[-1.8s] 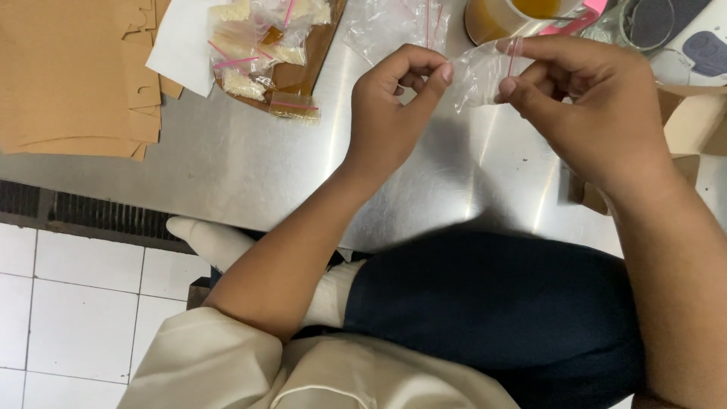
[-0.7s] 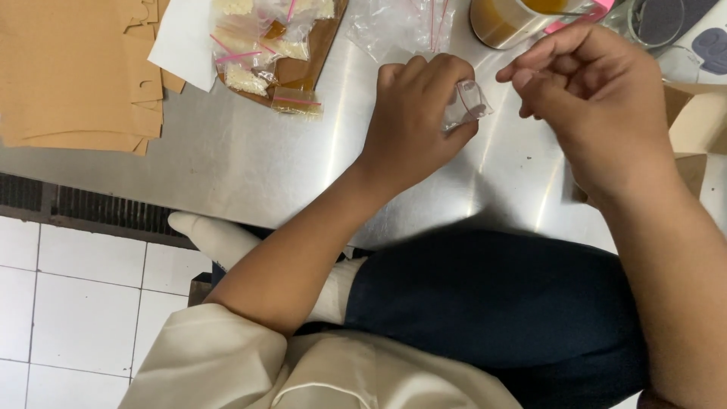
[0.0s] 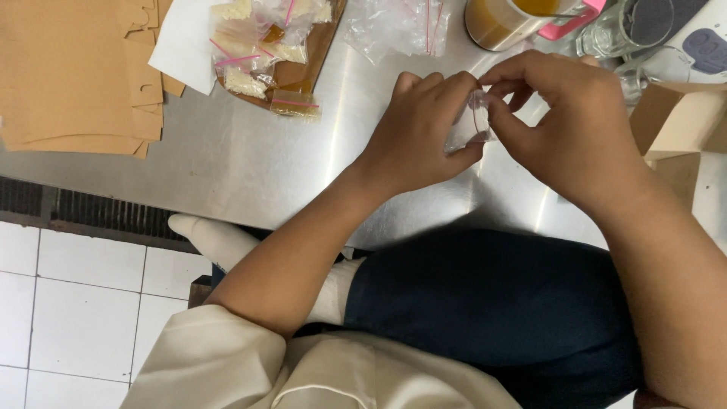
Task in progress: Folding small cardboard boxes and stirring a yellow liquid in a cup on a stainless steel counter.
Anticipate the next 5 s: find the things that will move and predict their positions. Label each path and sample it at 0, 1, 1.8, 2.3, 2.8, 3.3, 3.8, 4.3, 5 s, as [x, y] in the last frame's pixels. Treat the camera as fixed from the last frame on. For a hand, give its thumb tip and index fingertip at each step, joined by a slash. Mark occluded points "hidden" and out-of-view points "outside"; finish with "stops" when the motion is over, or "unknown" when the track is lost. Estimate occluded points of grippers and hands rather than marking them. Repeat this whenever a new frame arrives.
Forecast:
small clear zip bag: [470, 120] [471, 125] [468, 121] [467, 122] [461, 122] [461, 121] [454, 116] [429, 89] [369, 52]
measuring cup with pink handle: [511, 19] [511, 19] [511, 19] [511, 19] [511, 19] [511, 19] [511, 19] [511, 19] [503, 32]
left hand: [482, 139]/[472, 110] [477, 133]/[475, 111] [493, 148]/[473, 100] [497, 146]/[472, 108] [497, 145]/[468, 116] [494, 144]/[474, 112] [486, 129]/[459, 111] [483, 109]/[440, 90] [419, 49]/[377, 44]
right hand: [491, 104]/[486, 88] [475, 134]/[494, 86] [489, 106]/[488, 83] [490, 104]/[493, 77] [487, 142]/[461, 136] [488, 137]/[470, 124] [468, 136]/[456, 132] outside/[597, 39] [570, 20]/[562, 3]

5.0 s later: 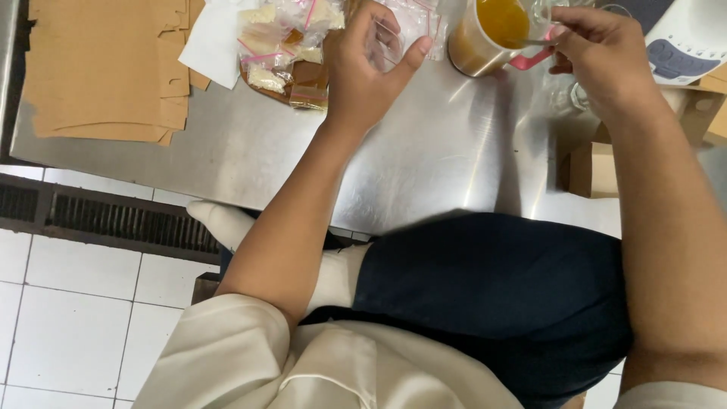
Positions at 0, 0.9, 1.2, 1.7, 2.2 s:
small clear zip bag: [386, 43] [405, 48] [421, 69] [408, 55] [416, 59]
measuring cup with pink handle: [496, 32] [429, 140] [419, 146] stops
metal spoon: [534, 43] [534, 43] [534, 43] [454, 142] [431, 117]
left hand: [429, 40]/[393, 37] [435, 46]/[423, 51] [454, 69]/[445, 74] [447, 57]/[415, 70] [441, 62]/[438, 46]
right hand: [551, 28]/[543, 15] [483, 128]/[461, 113] [483, 112]/[489, 121] [428, 140]/[449, 144] [426, 115]/[434, 113]

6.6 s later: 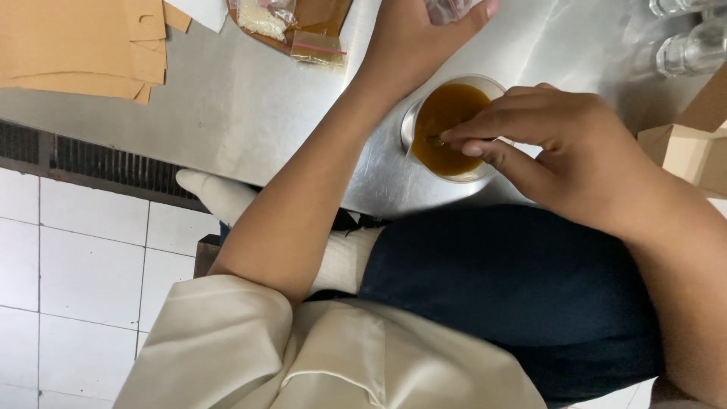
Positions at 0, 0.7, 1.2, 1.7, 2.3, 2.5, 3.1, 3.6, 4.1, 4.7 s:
metal spoon: [443, 140] [452, 113] [463, 122] [496, 126] [493, 130] [460, 111] hidden hidden hidden hidden
right hand: [469, 151]/[449, 137] [478, 128]/[460, 118] [469, 136]/[458, 138] [473, 137]/[459, 138] [471, 137]/[455, 146] [478, 119]/[461, 117] [484, 112]/[472, 108] [478, 118]/[461, 112] [475, 129]/[449, 125] [479, 126]/[458, 120]

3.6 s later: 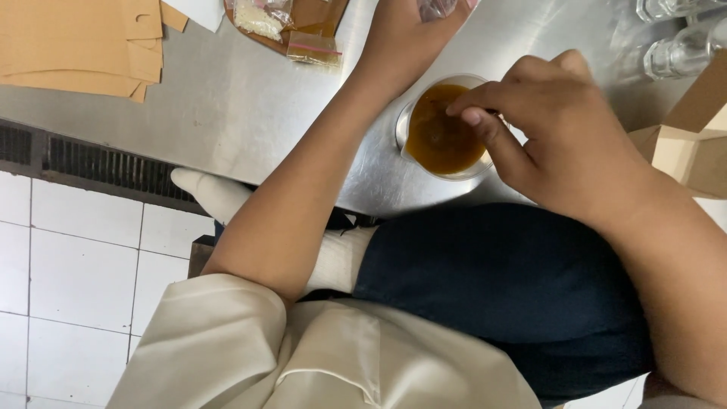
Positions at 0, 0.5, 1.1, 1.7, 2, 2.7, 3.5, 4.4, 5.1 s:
metal spoon: hidden hidden hidden [482, 107] [497, 89] [474, 113] [483, 107] hidden hidden
left hand: outside outside outside/[460, 3] outside/[459, 17] outside/[459, 13] outside/[461, 13] outside/[459, 13] outside/[464, 2] outside
right hand: [472, 115]/[455, 110] [469, 127]/[443, 123] [473, 124]/[452, 118] [475, 120]/[460, 115] [488, 99]/[481, 103] [488, 110]/[458, 122] [486, 106]/[465, 110] [479, 123]/[454, 125] [468, 134]/[443, 134]

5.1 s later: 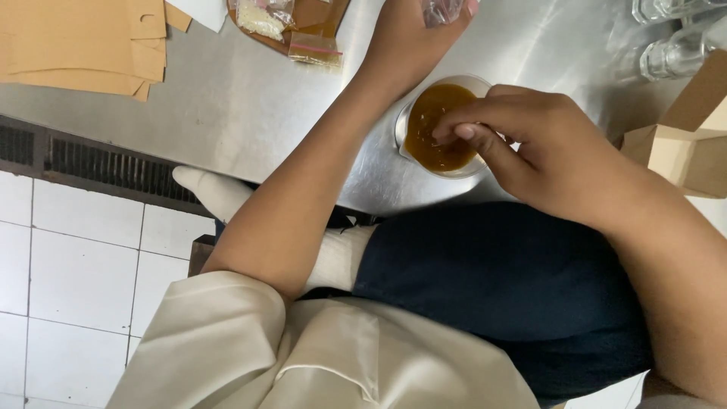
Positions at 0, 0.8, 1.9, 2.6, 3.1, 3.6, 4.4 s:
small clear zip bag: [443, 11] [448, 13] [473, 29] [447, 58] [449, 59] [462, 29] [467, 26]
left hand: outside [491, 10]/[481, 17] [508, 46]/[500, 55] [482, 24]/[488, 16] [488, 17]/[479, 38] [500, 26]/[497, 21] [486, 18]/[478, 29]
right hand: [465, 131]/[441, 131] [469, 130]/[446, 117] [467, 138]/[442, 132] [475, 125]/[457, 120] [468, 122]/[445, 109] [461, 142]/[436, 131] [487, 123]/[469, 117]

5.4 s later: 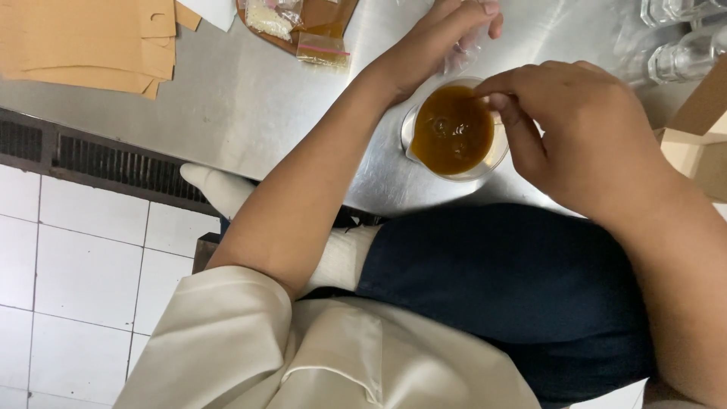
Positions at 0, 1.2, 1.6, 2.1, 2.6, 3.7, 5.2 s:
small clear zip bag: [467, 48] [497, 30] stops
metal spoon: [473, 95] [485, 126] [473, 95] [473, 96] hidden hidden [479, 95]
left hand: [492, 8]/[491, 38] [512, 59]/[526, 15] [513, 54]/[526, 15] [516, 53]/[528, 18] stops
right hand: [498, 102]/[483, 94] [508, 114]/[492, 115] [512, 98]/[490, 89] [506, 99]/[487, 91] [497, 99]/[489, 96] [498, 112]/[493, 112] [507, 88]/[481, 88]

